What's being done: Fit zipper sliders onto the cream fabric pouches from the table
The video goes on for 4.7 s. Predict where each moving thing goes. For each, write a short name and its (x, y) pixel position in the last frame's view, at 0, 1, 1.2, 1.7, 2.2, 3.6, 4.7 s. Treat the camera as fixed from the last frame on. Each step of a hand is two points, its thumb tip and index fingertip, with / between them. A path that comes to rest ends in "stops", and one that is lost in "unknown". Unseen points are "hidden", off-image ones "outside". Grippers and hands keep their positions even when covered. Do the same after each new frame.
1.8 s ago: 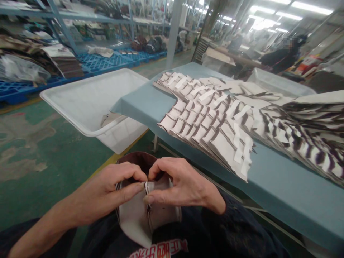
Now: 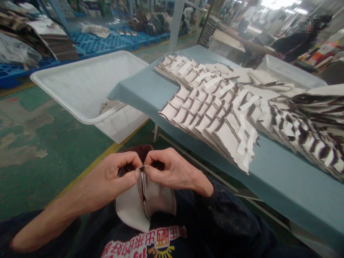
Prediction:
cream fabric pouch with brown lining: (144, 191) (137, 191) (136, 191) (135, 194) (134, 195) (129, 191) (139, 193)
left hand: (139, 173)/(132, 180) (140, 169)/(143, 178) (142, 172)/(143, 182) (139, 174)/(143, 183) (138, 175)/(140, 182) (131, 170)/(127, 182) (123, 178)/(117, 194)
right hand: (143, 173)/(150, 175) (139, 173)/(139, 177) (129, 178)/(144, 181) (145, 176)/(150, 179) (146, 177)/(151, 177) (135, 174)/(140, 171) (137, 179)/(151, 179)

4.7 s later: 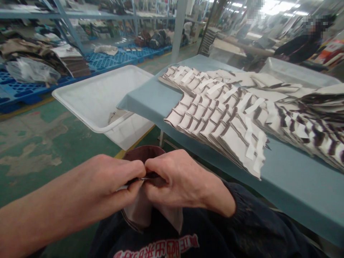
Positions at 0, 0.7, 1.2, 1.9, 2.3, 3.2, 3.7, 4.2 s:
cream fabric pouch with brown lining: (148, 197) (158, 205) (155, 210) (150, 206) (151, 213) (140, 200) (144, 207) (148, 205)
left hand: (134, 182)/(129, 198) (131, 171)/(142, 188) unknown
right hand: (146, 184)/(159, 183) (151, 186)/(154, 180) (149, 189)/(154, 184) (148, 192)/(152, 191) (151, 192)/(151, 194) (140, 200)/(164, 179) (122, 219)/(136, 167) (122, 212)/(136, 164)

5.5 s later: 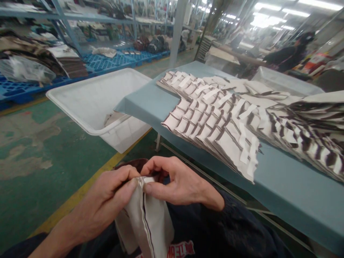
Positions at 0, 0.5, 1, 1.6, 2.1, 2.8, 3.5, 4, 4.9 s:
cream fabric pouch with brown lining: (144, 211) (141, 212) (145, 209) (149, 209) (152, 211) (152, 208) (149, 210) (138, 208) (142, 206)
left hand: (136, 177)/(126, 200) (133, 178)/(123, 199) (132, 180)/(134, 188) (144, 177)/(134, 191) (143, 182)/(143, 199) (143, 176)/(142, 193) (145, 178)/(150, 187) (132, 178)/(138, 190) (141, 184)/(131, 199)
right hand: (136, 194)/(142, 182) (140, 190)/(142, 188) (141, 181)/(146, 182) (141, 183)/(147, 184) (147, 182)/(150, 185) (148, 182)/(152, 184) (141, 195)/(157, 192) (136, 187)/(150, 187) (135, 193)/(150, 189)

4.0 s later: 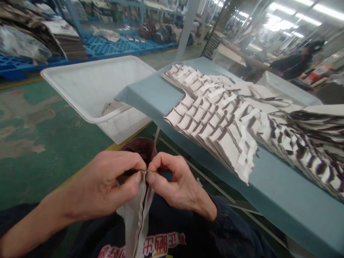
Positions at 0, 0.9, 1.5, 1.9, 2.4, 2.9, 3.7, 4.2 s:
cream fabric pouch with brown lining: (138, 201) (141, 199) (139, 199) (142, 199) (148, 198) (145, 202) (134, 203) (130, 206)
left hand: (133, 170)/(138, 183) (142, 177)/(131, 191) (142, 173)/(133, 185) (143, 172)/(133, 187) (148, 171)/(146, 186) (147, 177)/(132, 194) (135, 171)/(130, 183) (129, 173)/(124, 184)
right hand: (138, 180)/(151, 181) (135, 185)/(151, 182) (144, 174)/(150, 179) (144, 177)/(148, 177) (152, 172)/(155, 180) (148, 180)/(158, 183) (138, 176)/(144, 174) (126, 186)/(143, 186)

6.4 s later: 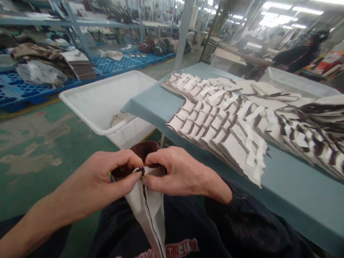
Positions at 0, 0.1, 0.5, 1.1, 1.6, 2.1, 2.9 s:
cream fabric pouch with brown lining: (146, 199) (146, 199) (152, 200) (148, 201) (141, 202) (140, 204) (146, 202)
left hand: (136, 170)/(137, 181) (138, 173)/(139, 183) (142, 172)/(146, 182) (129, 184)/(148, 180) (125, 179)/(146, 165) (141, 176)/(138, 196) (138, 182)/(129, 200)
right hand: (145, 180)/(158, 177) (148, 182)/(163, 178) (147, 185)/(158, 181) (131, 197)/(150, 187) (130, 175)/(158, 185) (148, 182)/(150, 193) (152, 181)/(152, 193)

